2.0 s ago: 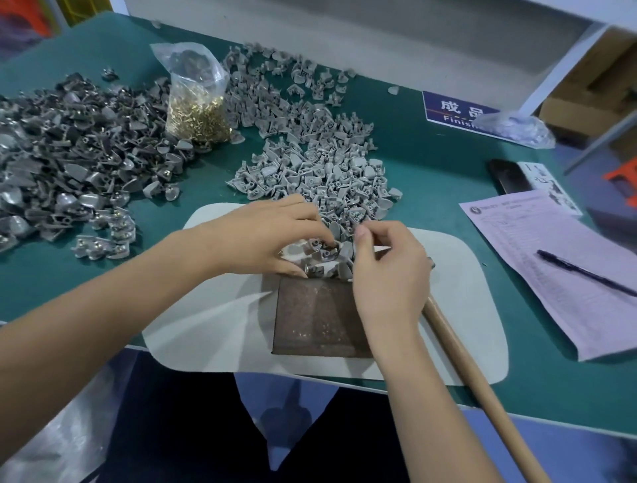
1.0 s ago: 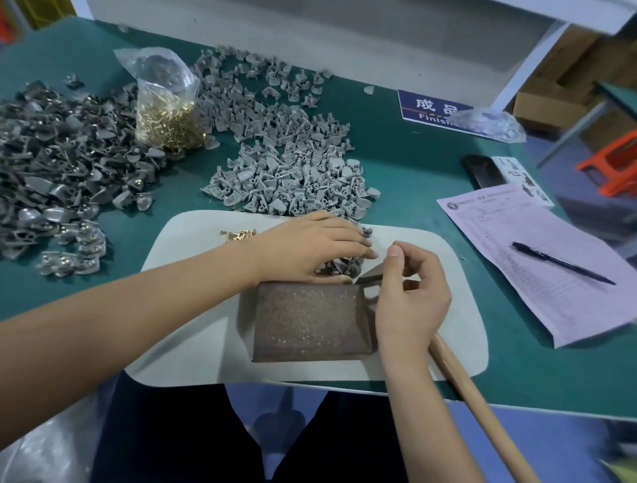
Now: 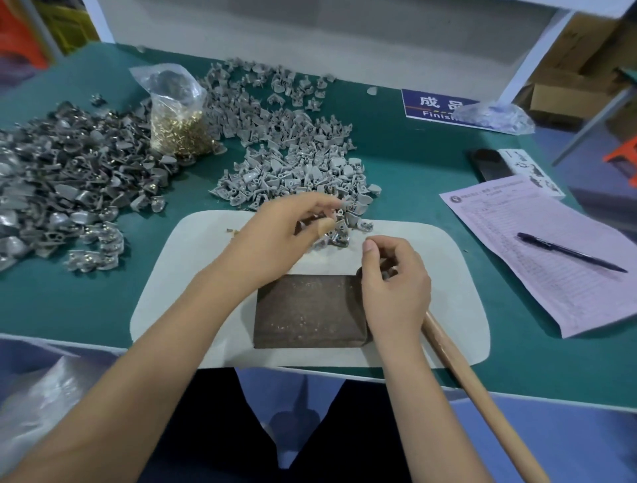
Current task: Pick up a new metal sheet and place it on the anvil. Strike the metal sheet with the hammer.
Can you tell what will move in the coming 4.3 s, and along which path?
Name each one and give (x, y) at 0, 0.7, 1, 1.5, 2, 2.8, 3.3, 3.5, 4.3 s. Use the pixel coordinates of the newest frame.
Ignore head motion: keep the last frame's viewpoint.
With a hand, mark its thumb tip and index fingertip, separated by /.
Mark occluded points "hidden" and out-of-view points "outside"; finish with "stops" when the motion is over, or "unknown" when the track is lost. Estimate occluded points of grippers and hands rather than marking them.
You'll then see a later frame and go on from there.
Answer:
wooden-handled hammer: (460, 368) (460, 368) (460, 368) (460, 368) (460, 368) (400, 271) (339, 271) (323, 283) (330, 289)
small grey metal piece: (326, 213) (291, 282) (303, 290) (299, 294) (302, 293) stops
left hand: (329, 221)/(343, 202) (303, 286)/(308, 274) (303, 292)/(306, 277) (289, 296)/(292, 287) (287, 296)/(291, 292) (291, 292)/(290, 291) stops
right hand: (373, 243)/(368, 242) (332, 269)/(331, 264) (338, 276)/(331, 270) (301, 287)/(304, 291) (298, 286)/(291, 288) (410, 274)/(410, 282) (361, 278)/(349, 266) (341, 287)/(335, 278) (348, 291)/(340, 276)

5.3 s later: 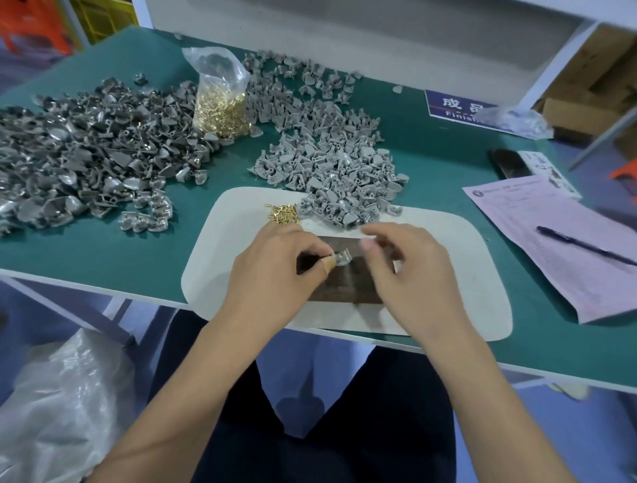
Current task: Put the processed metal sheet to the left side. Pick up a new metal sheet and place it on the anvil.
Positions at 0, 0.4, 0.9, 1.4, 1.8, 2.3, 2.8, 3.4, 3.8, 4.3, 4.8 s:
wooden-handled hammer: (431, 299) (444, 314) stops
small grey metal piece: (342, 258) (234, 244) (185, 200) stops
left hand: (331, 256)/(327, 255) (225, 246)/(223, 243) (190, 242)/(187, 235) (269, 234)/(267, 218) (279, 222)/(273, 220) (277, 220)/(271, 222) (307, 194)/(310, 209) (316, 207)/(311, 195) (316, 207)/(311, 204) (327, 206)/(336, 196) (333, 256)/(342, 258)
right hand: (368, 241)/(362, 229) (239, 241)/(233, 243) (197, 194)/(191, 181) (322, 205)/(317, 211) (324, 205)/(317, 210) (325, 204)/(319, 209) (316, 208)/(308, 194) (350, 187)/(346, 187) (347, 188)/(343, 188) (356, 180)/(353, 185) (369, 237)/(366, 244)

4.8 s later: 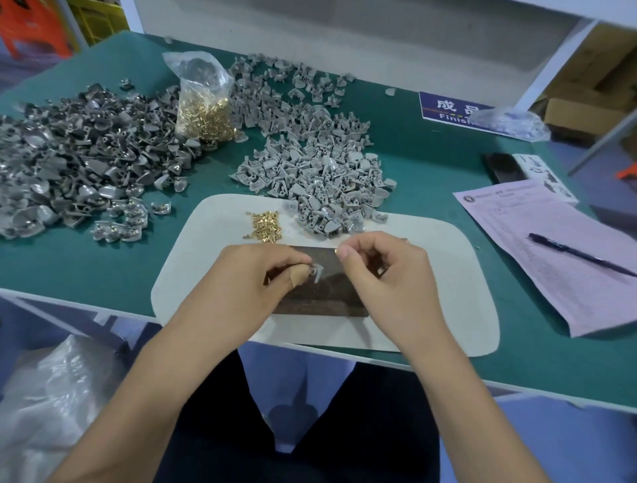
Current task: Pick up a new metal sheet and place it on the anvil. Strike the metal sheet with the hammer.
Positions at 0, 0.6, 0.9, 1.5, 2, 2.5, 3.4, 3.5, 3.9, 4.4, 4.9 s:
wooden-handled hammer: (425, 328) (425, 328) (425, 328) (425, 328) (425, 328) (425, 328) (425, 328) (399, 276) (420, 239) (363, 245) (349, 262)
small grey metal piece: (315, 272) (329, 266) (329, 268) (313, 272) (315, 274) stops
left hand: (306, 268)/(315, 271) (343, 280)/(317, 261) (320, 272)/(319, 267) (305, 277)/(309, 274) (309, 274)/(310, 271) (313, 274)/(313, 269) stops
right hand: (343, 248)/(340, 256) (347, 259)/(345, 263) (343, 264)/(343, 267) (316, 259)/(313, 257) (320, 269)/(321, 274) (322, 272)/(324, 277) (382, 240)/(385, 245) (386, 272)/(411, 272) (426, 246)/(416, 257) (385, 249)/(371, 262) (359, 265)/(354, 274)

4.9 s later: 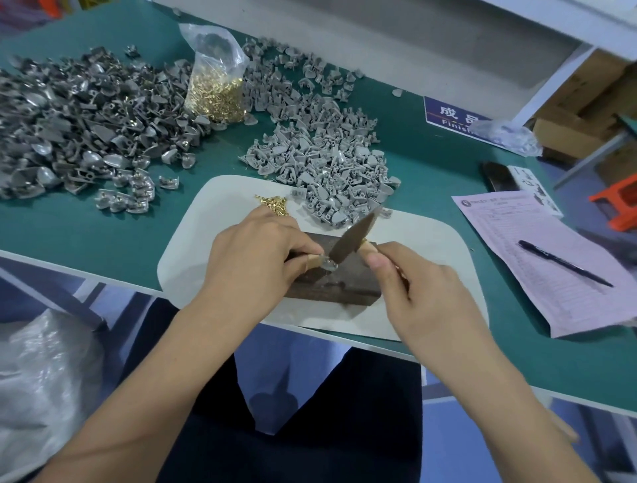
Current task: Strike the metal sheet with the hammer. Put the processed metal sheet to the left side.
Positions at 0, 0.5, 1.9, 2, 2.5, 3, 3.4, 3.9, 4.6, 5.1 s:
wooden-handled hammer: (366, 249) (365, 255) (425, 298) stops
small grey metal piece: (328, 263) (328, 265) (191, 224) (183, 214) (170, 199) stops
left hand: (325, 256)/(321, 254) (323, 255)/(321, 251) (168, 226)/(167, 200) (166, 223)/(165, 204) (232, 219)/(238, 210) (252, 188)/(254, 193) (260, 186)/(263, 190) (255, 190)/(248, 190) (303, 178)/(304, 182) (294, 193)/(297, 188)
right hand: (376, 252)/(367, 262) (374, 257)/(365, 269) (195, 222)/(201, 226) (187, 214)/(192, 216) (285, 176)/(278, 185) (319, 184)/(310, 184) (322, 183)/(314, 183) (314, 187)/(307, 190) (337, 174)/(331, 174) (340, 175)/(335, 176)

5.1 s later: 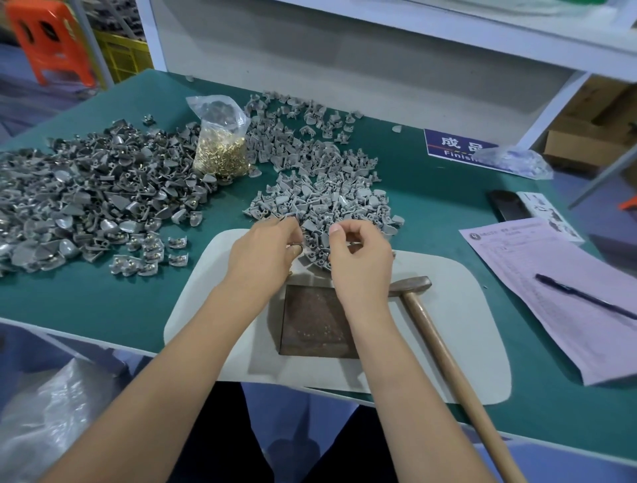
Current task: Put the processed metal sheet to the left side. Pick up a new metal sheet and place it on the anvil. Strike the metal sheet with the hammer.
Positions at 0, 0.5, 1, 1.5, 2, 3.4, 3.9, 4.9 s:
wooden-handled hammer: (450, 370) (450, 370) (450, 370) (450, 370) (450, 370) (450, 370) (450, 370) (403, 315)
small grey metal piece: hidden (331, 301) (321, 310) (323, 308) (322, 312) (320, 314) (322, 312) (340, 311)
left hand: (296, 243)/(299, 239) (327, 300)/(340, 301) (318, 312)/(321, 292) (315, 313)/(319, 306) (315, 312)/(320, 305) (313, 322)/(316, 309) (316, 309)/(316, 302) (334, 307)/(328, 304)
right hand: (337, 226)/(333, 227) (360, 256)/(352, 259) (355, 306)/(355, 310) (325, 310)/(324, 308) (327, 312)/(324, 312) (326, 309)/(322, 314) (326, 307)/(328, 315) (417, 307)/(405, 324)

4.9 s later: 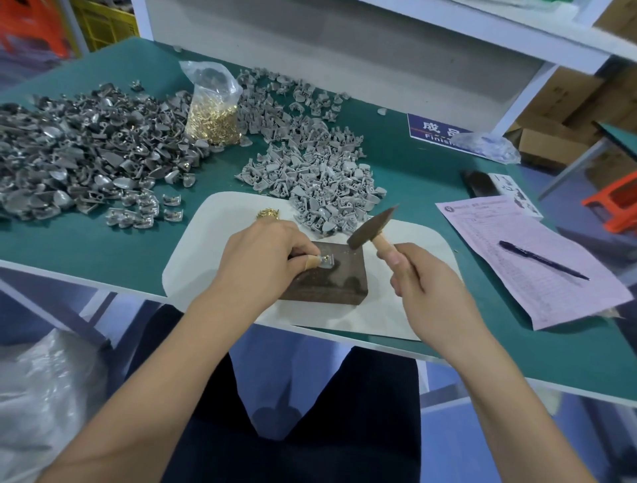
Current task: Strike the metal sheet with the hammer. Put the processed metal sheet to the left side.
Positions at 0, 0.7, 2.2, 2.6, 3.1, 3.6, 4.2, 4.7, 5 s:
wooden-handled hammer: (383, 245) (349, 251) (415, 304) stops
small grey metal piece: (326, 261) (324, 264) (196, 235) (173, 221) stops
left hand: (322, 255)/(317, 253) (317, 254)/(315, 252) (185, 238)/(182, 237) (166, 233)/(161, 222) (188, 229)/(188, 231) (244, 230)/(242, 222) (297, 201)/(302, 216) (311, 203)/(312, 209) (317, 228)/(307, 217)
right hand: (395, 249)/(384, 267) (364, 255)/(361, 263) (193, 233)/(191, 223) (175, 215)/(173, 215) (235, 199)/(238, 205) (312, 216)/(311, 223) (314, 210)/(315, 201) (342, 201)/(338, 201) (346, 202)/(343, 205)

